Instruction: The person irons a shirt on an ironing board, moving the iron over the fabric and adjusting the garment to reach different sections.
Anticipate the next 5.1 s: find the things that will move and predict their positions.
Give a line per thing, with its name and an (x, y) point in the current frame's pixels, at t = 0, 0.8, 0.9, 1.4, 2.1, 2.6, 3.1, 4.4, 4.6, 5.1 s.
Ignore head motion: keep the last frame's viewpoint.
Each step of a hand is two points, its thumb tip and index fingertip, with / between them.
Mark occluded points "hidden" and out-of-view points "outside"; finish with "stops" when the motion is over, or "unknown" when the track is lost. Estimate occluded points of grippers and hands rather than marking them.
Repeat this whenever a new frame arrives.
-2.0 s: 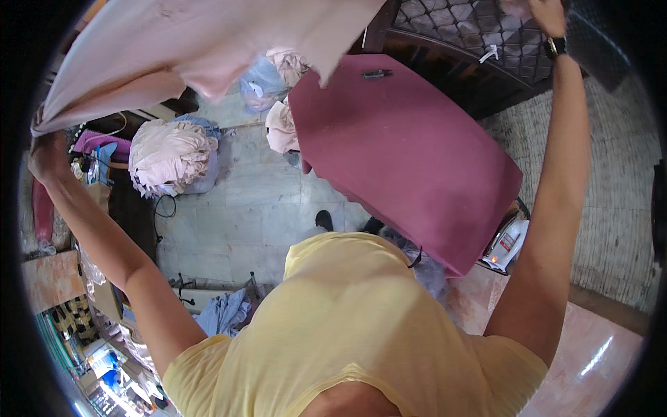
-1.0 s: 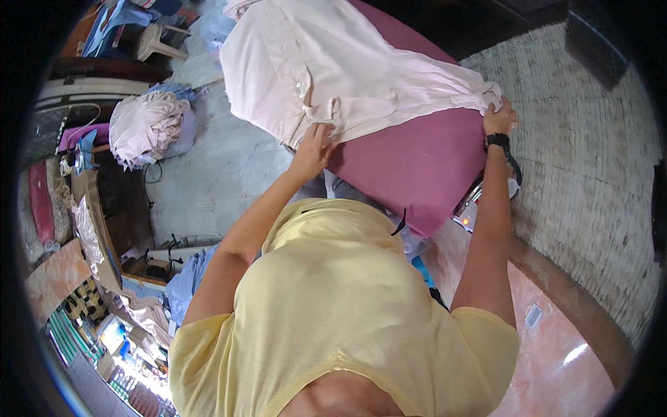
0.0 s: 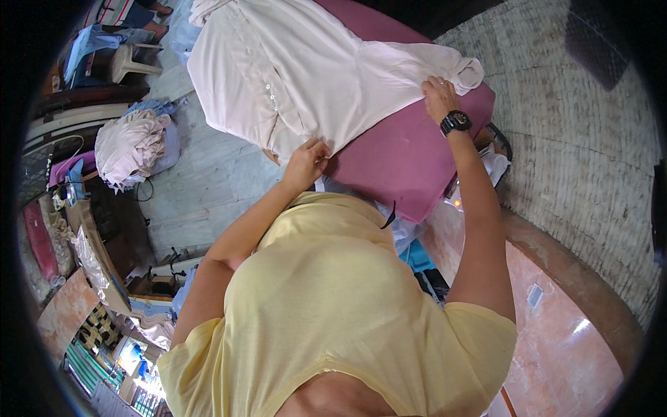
pale pink button-up shirt: (307, 78) (309, 77) (308, 77) (312, 61) (336, 82) (344, 90) (339, 87) (330, 81) (327, 86) (341, 79)
white and light blue iron: (485, 175) (485, 175) (485, 175) (485, 175) (485, 175) (485, 175) (485, 175) (449, 129) (399, 92) (419, 97)
left hand: (325, 162)/(326, 154) (333, 163)/(347, 150) (332, 163)/(345, 152) (350, 143)/(364, 135) (427, 60)/(433, 54) (403, 104)/(421, 98) (419, 112)/(436, 98) (418, 33)/(423, 31) (432, 41)/(434, 40) (459, 57)/(468, 58)
right hand: (429, 95)/(425, 89) (428, 84)/(433, 82) (423, 98)/(430, 103) (423, 114)/(433, 107) (440, 107)/(450, 114) (403, 118)/(405, 127) (380, 129)/(391, 139) (458, 112)/(455, 124) (398, 68)/(411, 86) (431, 72)/(426, 96)

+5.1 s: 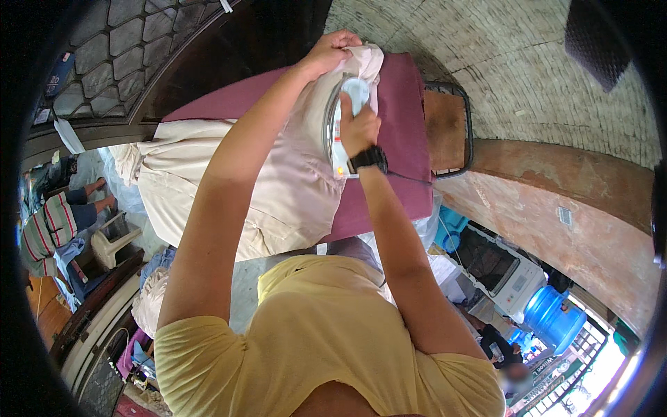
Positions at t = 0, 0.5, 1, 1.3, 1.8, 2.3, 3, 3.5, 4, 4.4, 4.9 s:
pale pink button-up shirt: (276, 182) (270, 182) (264, 182) (261, 182) (256, 181) (253, 184) (250, 189) (253, 184) (248, 186) (257, 189) (261, 177)
white and light blue iron: (349, 125) (338, 112) (330, 104) (325, 114) (307, 114) (302, 136) (317, 146) (343, 164) (356, 180) (344, 179) (338, 169)
left hand: (353, 52)/(361, 45) (311, 77)/(303, 71) (288, 76)/(283, 78) (275, 123)/(264, 119) (269, 122)/(263, 116) (265, 112)/(261, 111) (256, 121)/(244, 117) (330, 226)/(328, 206) (274, 184)/(272, 181) (259, 124)/(255, 115) (283, 118)/(272, 118)
right hand: (341, 95)/(354, 114) (326, 80)/(345, 94) (312, 85)/(334, 92) (305, 95)/(329, 96) (281, 97)/(308, 95) (279, 121)/(303, 116) (293, 135)/(321, 127) (330, 166)/(343, 144) (358, 197)/(356, 173) (331, 176)/(344, 163) (323, 150)/(334, 143)

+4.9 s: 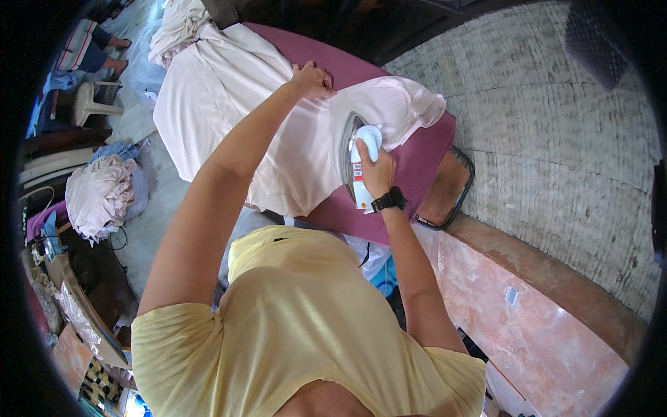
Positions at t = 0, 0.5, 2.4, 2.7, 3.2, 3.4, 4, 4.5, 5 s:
white and light blue iron: (361, 162) (368, 141) (376, 106) (366, 102) (352, 103) (355, 162) (365, 96) (381, 120) (376, 135)
left hand: (336, 97)/(325, 91) (333, 100)/(325, 94) (329, 96)/(319, 89) (315, 85)/(325, 81) (316, 80)/(323, 72) stops
right hand: (360, 140)/(365, 141) (377, 115)/(385, 117) (379, 78)/(380, 96) (365, 73)/(369, 94) (346, 77)/(356, 98) (347, 155)/(355, 160) (365, 67)/(368, 82) (391, 93)/(389, 108) (396, 104)/(389, 120)

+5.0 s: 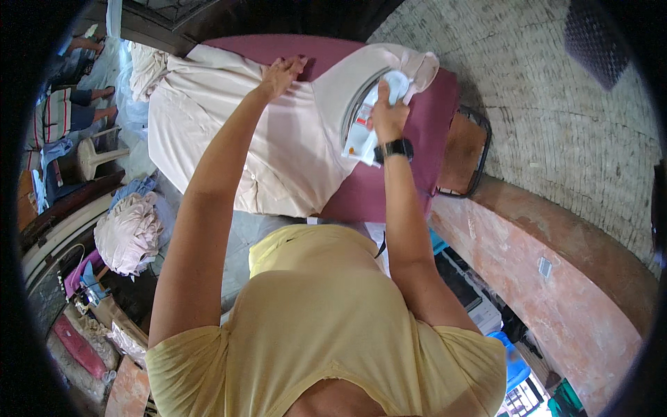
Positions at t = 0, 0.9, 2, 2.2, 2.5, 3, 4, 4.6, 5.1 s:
white and light blue iron: (372, 117) (336, 95) (342, 131) (368, 167) (379, 110) (368, 113) (360, 166) (469, 160) (461, 167)
left hand: (297, 74)/(306, 61) (296, 72)/(305, 62) (296, 75)/(300, 69) (298, 72)/(300, 69) (299, 72)/(303, 69) (300, 72)/(307, 65) (297, 72)/(301, 68) (286, 82)/(293, 67) (283, 62)/(281, 59)
right hand: (384, 80)/(384, 97) (327, 65)/(339, 86) (330, 113)/(346, 123) (365, 148)/(371, 155) (385, 75)/(389, 96) (368, 80)/(378, 86) (351, 149)/(358, 154) (474, 133)/(476, 151) (473, 149)/(492, 160)

